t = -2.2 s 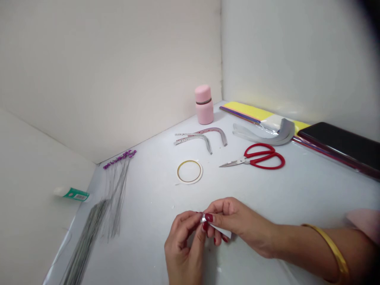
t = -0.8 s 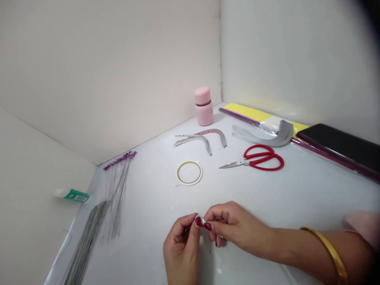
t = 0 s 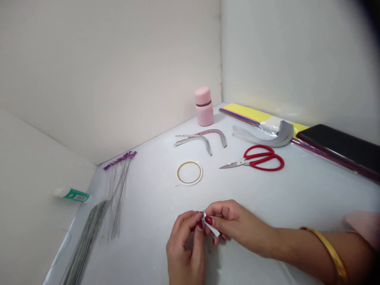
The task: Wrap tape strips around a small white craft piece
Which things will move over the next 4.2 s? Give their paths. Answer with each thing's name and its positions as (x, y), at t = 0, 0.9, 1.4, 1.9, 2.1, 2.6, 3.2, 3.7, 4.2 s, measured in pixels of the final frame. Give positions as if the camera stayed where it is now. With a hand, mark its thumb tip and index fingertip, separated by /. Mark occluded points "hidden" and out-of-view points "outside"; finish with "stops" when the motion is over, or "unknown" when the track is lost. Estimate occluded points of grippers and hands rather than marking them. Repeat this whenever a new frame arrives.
left hand: (199, 225)/(203, 215) (197, 222)/(201, 219) (197, 225)/(201, 219) (201, 223)/(202, 216) (202, 222)/(205, 220) (199, 216)/(201, 221) (200, 216)/(200, 218) (201, 227)/(208, 219) (198, 222)/(205, 219)
right hand: (203, 219)/(203, 228) (210, 230)/(202, 231) (202, 224)/(208, 234) (204, 220)/(205, 228) (204, 223)/(208, 230) (205, 222)/(209, 228) (207, 225)/(212, 233) (208, 219)/(207, 226) (205, 221)/(204, 222)

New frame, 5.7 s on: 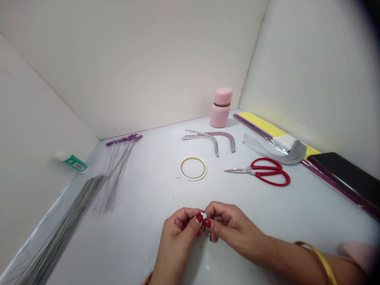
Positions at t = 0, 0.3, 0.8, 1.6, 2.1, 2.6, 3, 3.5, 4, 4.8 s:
left hand: (203, 214)/(205, 216) (202, 213)/(205, 216) (204, 214)/(205, 212) (202, 213)/(200, 212) (204, 214)/(202, 212) (207, 215)/(207, 215) (200, 210)/(200, 210) (207, 217)/(206, 217) (206, 216)/(204, 211) (202, 219)/(205, 215)
right hand: (204, 221)/(206, 226) (202, 221)/(206, 223) (204, 211)/(206, 210) (204, 215)/(207, 217) (204, 213)/(210, 217) (204, 213)/(209, 210) (204, 210)/(204, 215) (203, 215)/(209, 219) (204, 216)/(209, 219) (206, 210)/(208, 222)

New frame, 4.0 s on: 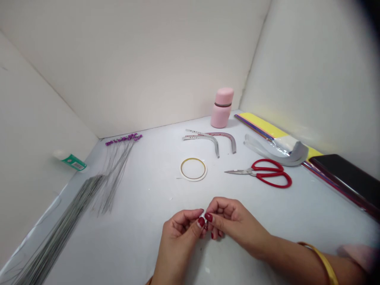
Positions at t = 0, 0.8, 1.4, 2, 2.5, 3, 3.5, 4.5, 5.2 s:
small white folded paper craft piece: (204, 219) (204, 218) (204, 217) (203, 219) (205, 219) (204, 217) (203, 211) (204, 217) (206, 222)
left hand: (206, 218)/(204, 213) (202, 222)/(205, 217) (205, 220)/(208, 217) (204, 223)/(209, 216) (204, 223)/(207, 218) (204, 217)/(206, 214) (201, 213)/(204, 215) (207, 218)/(207, 222) (205, 224)/(202, 223)
right hand: (204, 218)/(209, 221) (206, 212)/(208, 225) (206, 213)/(209, 224) (205, 215)/(208, 223) (206, 213)/(210, 226) (206, 215)/(210, 227) (206, 211)/(208, 224) (206, 217)/(212, 239) (207, 214)/(212, 234)

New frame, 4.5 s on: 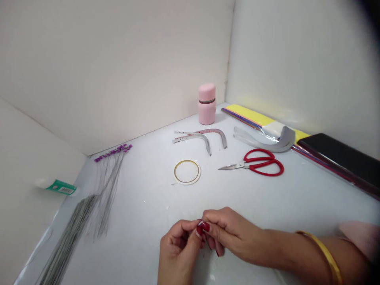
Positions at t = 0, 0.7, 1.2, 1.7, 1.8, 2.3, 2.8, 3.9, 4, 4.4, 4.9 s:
small white folded paper craft piece: (201, 225) (203, 230) (204, 231) (206, 230) (206, 231) (206, 228) (203, 224) (202, 224) (200, 224) (199, 225) (202, 228)
left hand: (204, 226)/(205, 229) (202, 232)/(200, 230) (202, 226)/(202, 231) (204, 225)/(207, 232) (202, 224)/(206, 230) (207, 234)/(205, 226) (198, 226)/(202, 221) (201, 228)/(203, 221) (200, 227)/(200, 218) (199, 223)/(200, 222) (203, 227)/(204, 225)
right hand: (202, 225)/(212, 246) (202, 222)/(211, 241) (201, 223)/(208, 240) (202, 220)/(212, 239) (202, 220)/(211, 239) (203, 218)/(212, 238) (204, 217)/(211, 237) (202, 226)/(209, 238) (202, 226)/(208, 238) (202, 230)/(205, 235) (201, 221)/(206, 223)

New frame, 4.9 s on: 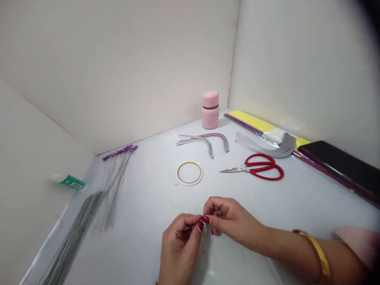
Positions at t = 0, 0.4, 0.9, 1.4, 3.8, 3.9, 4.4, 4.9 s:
right hand: (202, 217)/(207, 220) (203, 219)/(207, 220) (203, 219)/(208, 221) (204, 218)/(209, 230) (297, 228)/(281, 224) (229, 228)/(224, 232) (205, 216)/(208, 227) (205, 211)/(208, 222)

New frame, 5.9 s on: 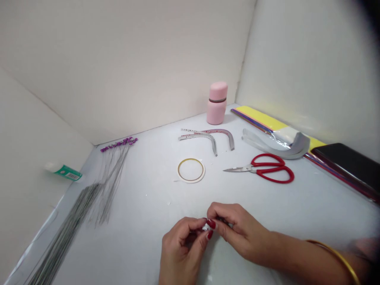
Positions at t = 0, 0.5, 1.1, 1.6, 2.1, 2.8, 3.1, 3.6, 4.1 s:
right hand: (210, 223)/(216, 233) (208, 219)/(210, 229) (205, 216)/(210, 229) (207, 218)/(211, 232) (209, 220)/(215, 237) (212, 225)/(216, 238) stops

